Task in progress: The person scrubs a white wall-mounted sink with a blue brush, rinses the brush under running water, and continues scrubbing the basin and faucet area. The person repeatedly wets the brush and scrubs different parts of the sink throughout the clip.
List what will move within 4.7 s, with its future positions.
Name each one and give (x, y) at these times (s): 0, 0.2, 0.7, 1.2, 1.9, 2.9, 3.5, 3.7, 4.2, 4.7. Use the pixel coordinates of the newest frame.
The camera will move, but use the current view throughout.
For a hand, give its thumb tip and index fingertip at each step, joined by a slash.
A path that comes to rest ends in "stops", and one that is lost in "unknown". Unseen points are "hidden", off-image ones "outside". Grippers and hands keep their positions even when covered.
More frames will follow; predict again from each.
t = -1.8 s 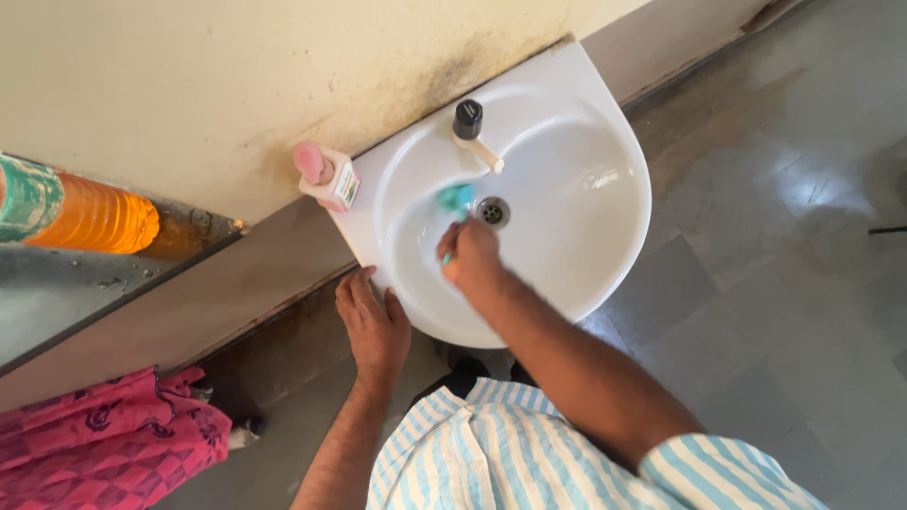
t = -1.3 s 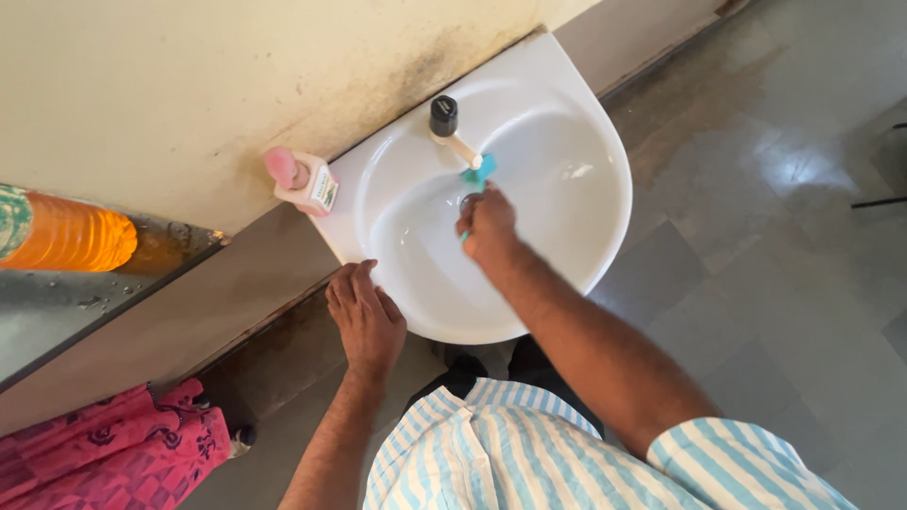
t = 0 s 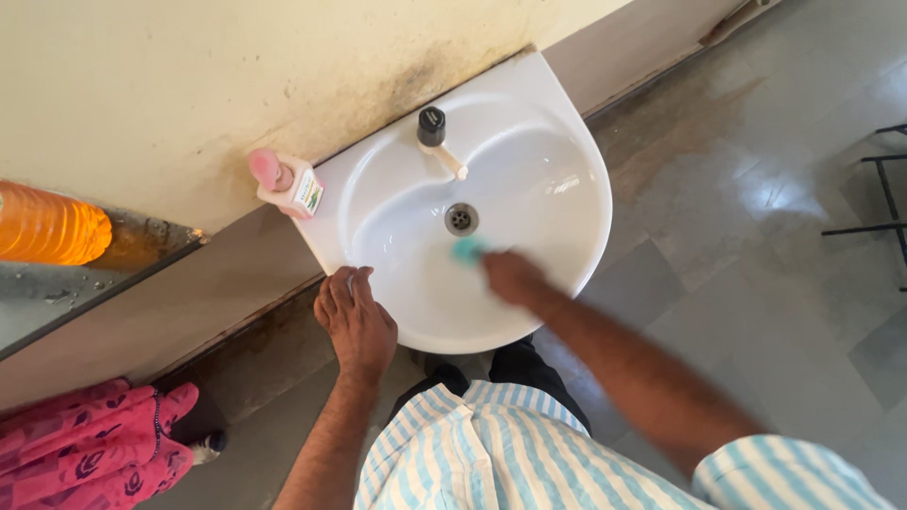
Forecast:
turquoise scrub brush: (480, 255) (463, 293) (543, 120) (505, 141) (546, 165) (470, 263) (439, 250) (436, 297) (421, 254) (436, 221)
left hand: (369, 303)/(367, 269) (374, 303)/(372, 271) (421, 301)/(402, 280) (419, 311)/(395, 295) (417, 306)/(399, 286) (409, 296)/(403, 271) (379, 301)/(349, 273) (387, 304)/(353, 272) (398, 310)/(354, 275) (406, 313)/(356, 279)
right hand: (491, 267)/(482, 259) (485, 305)/(468, 292) (550, 146)/(539, 119) (523, 150)/(497, 133) (565, 168)/(547, 165) (485, 265)/(470, 255) (448, 257)/(437, 242) (448, 300)/(434, 286) (433, 263)/(418, 247) (443, 242)/(429, 222)

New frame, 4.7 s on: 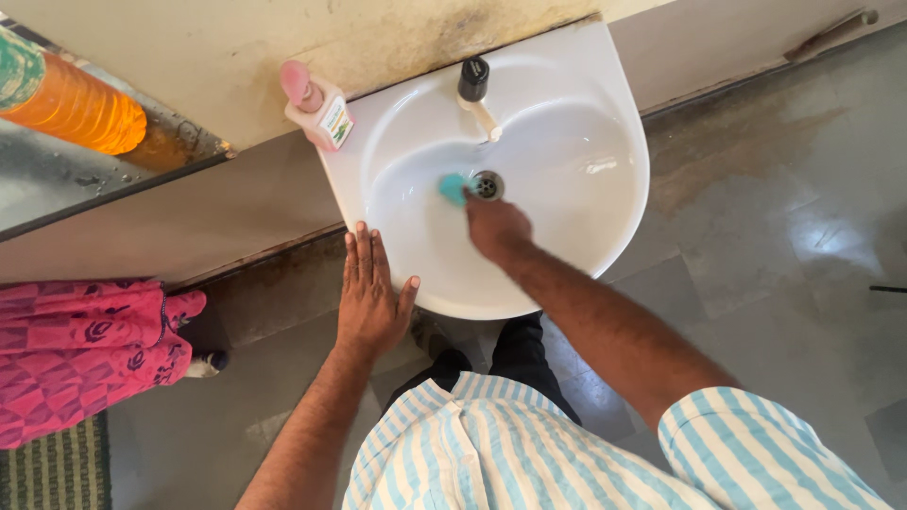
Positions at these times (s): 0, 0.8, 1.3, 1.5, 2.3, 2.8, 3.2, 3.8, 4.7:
turquoise scrub brush: (463, 194) (510, 169) (461, 249) (567, 203) (448, 259) (489, 232) (563, 220) (533, 216) (486, 230)
left hand: (415, 279)/(371, 236) (415, 279)/(373, 234) (410, 281)/(368, 237) (409, 283)/(367, 239) (411, 278)/(372, 236) (450, 222)/(415, 175) (494, 98)/(475, 72) (519, 189)/(498, 164) (481, 225)/(493, 220)
right hand: (467, 217)/(457, 194) (524, 179)/(517, 165) (481, 257)/(474, 251) (566, 220)/(563, 215) (468, 266)/(461, 261) (502, 236)/(504, 245) (575, 227)/(560, 213) (536, 209)/(518, 221) (503, 177)/(487, 182)

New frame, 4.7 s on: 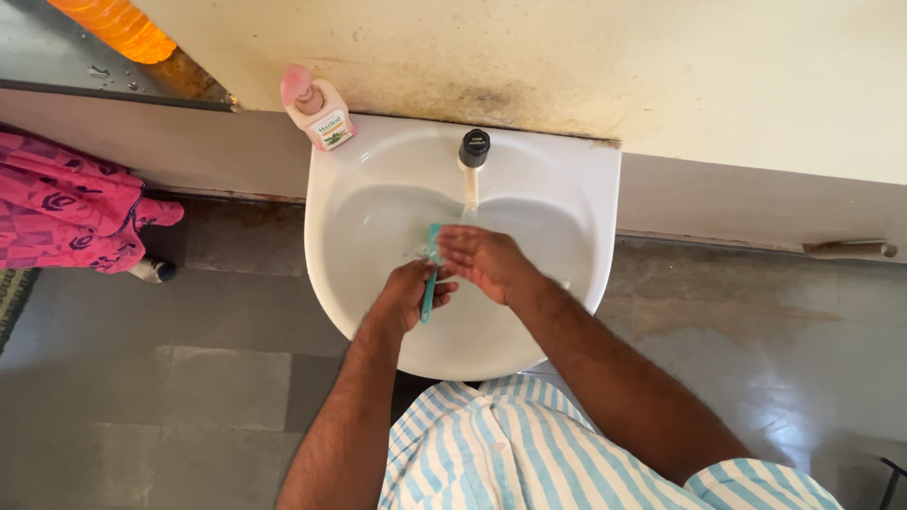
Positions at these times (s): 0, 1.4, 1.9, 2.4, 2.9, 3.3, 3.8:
turquoise scrub brush: (431, 272) (423, 251) (420, 238) (416, 248) (419, 257) (415, 257) (428, 253)
left hand: (428, 265)/(442, 266) (427, 239)/(443, 246) (421, 229)/(435, 250) (425, 232)/(436, 245) (428, 243)/(437, 252) (423, 242)/(436, 251) (429, 237)/(445, 235)
right hand: (459, 233)/(446, 230) (464, 205)/(453, 205) (480, 211)/(466, 210) (441, 177)/(416, 163) (470, 213)/(454, 210) (483, 206)/(476, 209) (479, 209)/(461, 209)

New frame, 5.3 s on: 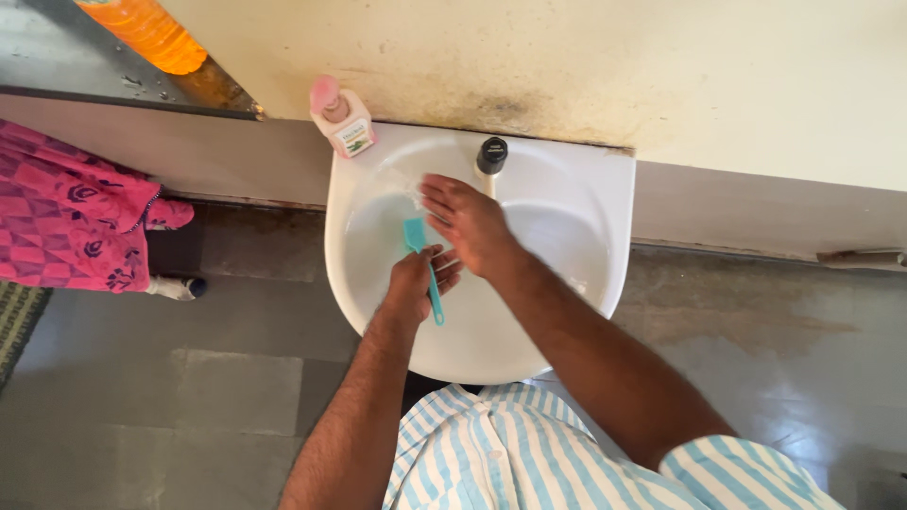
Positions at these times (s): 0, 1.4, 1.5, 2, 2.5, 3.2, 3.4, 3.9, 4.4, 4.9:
turquoise scrub brush: (424, 262) (392, 245) (391, 248) (393, 244) (407, 257) (422, 279) (413, 279) (438, 301) (422, 289) (448, 299)
left hand: (427, 250)/(442, 250) (402, 233)/(412, 244) (399, 233)/(411, 244) (398, 235)/(408, 249) (412, 250)/(421, 261) (424, 268)/(431, 283) (415, 265)/(423, 279) (439, 293)/(447, 298) (420, 280)/(431, 288) (447, 294)/(457, 298)
right hand: (451, 189)/(434, 185) (460, 203)/(452, 194) (427, 218)/(414, 203) (497, 205)/(486, 198) (509, 221)/(495, 218) (500, 231)/(483, 224) (498, 202)/(483, 201) (508, 305)/(500, 308) (496, 212)/(483, 211) (558, 290)/(543, 288)

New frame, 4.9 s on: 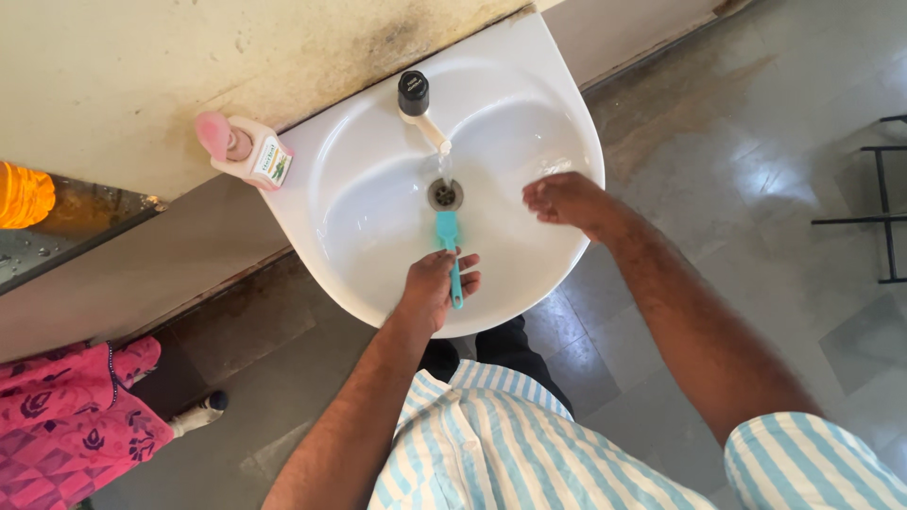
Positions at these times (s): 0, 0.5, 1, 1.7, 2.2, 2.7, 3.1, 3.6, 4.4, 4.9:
turquoise scrub brush: (452, 256) (453, 251) (507, 229) (466, 249) (471, 234) (479, 209) (475, 211) (426, 239) (410, 227) (423, 223)
left hand: (449, 252)/(458, 251) (453, 263)/(462, 258) (513, 235)/(517, 227) (473, 252)/(477, 243) (478, 238)/(481, 230) (484, 220)/(492, 225) (483, 223)/(493, 229) (439, 248)/(451, 248) (411, 232)/(437, 245) (434, 223)/(439, 219)
right hand: (541, 188)/(527, 195) (440, 168)/(431, 172) (536, 165)/(519, 169) (441, 162)/(437, 172) (445, 169)/(434, 183) (491, 109)/(476, 119) (489, 164)/(473, 173) (424, 172)/(420, 180) (430, 164)/(421, 170) (452, 159)/(444, 167)

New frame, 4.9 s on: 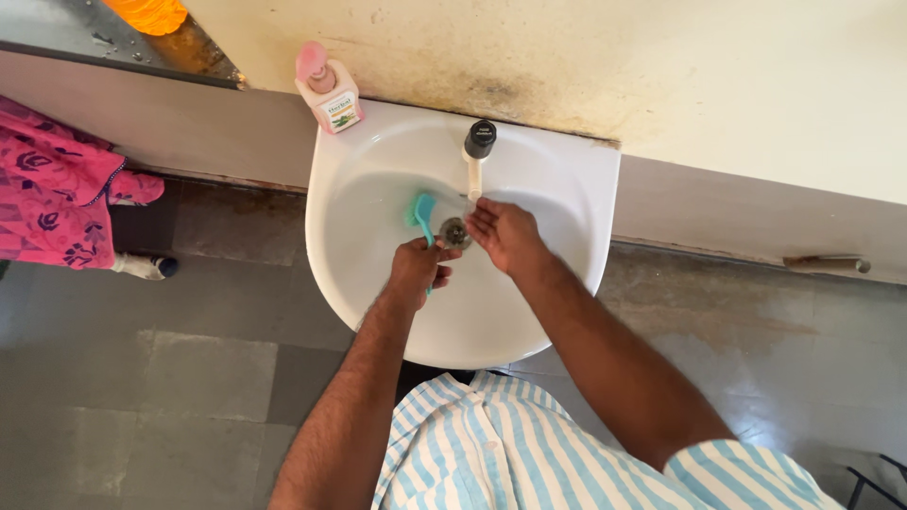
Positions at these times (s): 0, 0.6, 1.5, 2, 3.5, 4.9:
turquoise scrub brush: (428, 237) (426, 230) (411, 251) (407, 249) (524, 287) (346, 226)
left hand: (437, 242)/(445, 242) (434, 244)/(438, 252) (412, 245)/(420, 255) (404, 244)/(416, 251) (440, 283)/(449, 271) (327, 131)/(261, 73)
right hand: (486, 201)/(475, 204) (481, 200)/(466, 201) (448, 196)/(433, 192) (479, 204)/(469, 207) (535, 297)/(525, 285) (353, 233)/(354, 224)

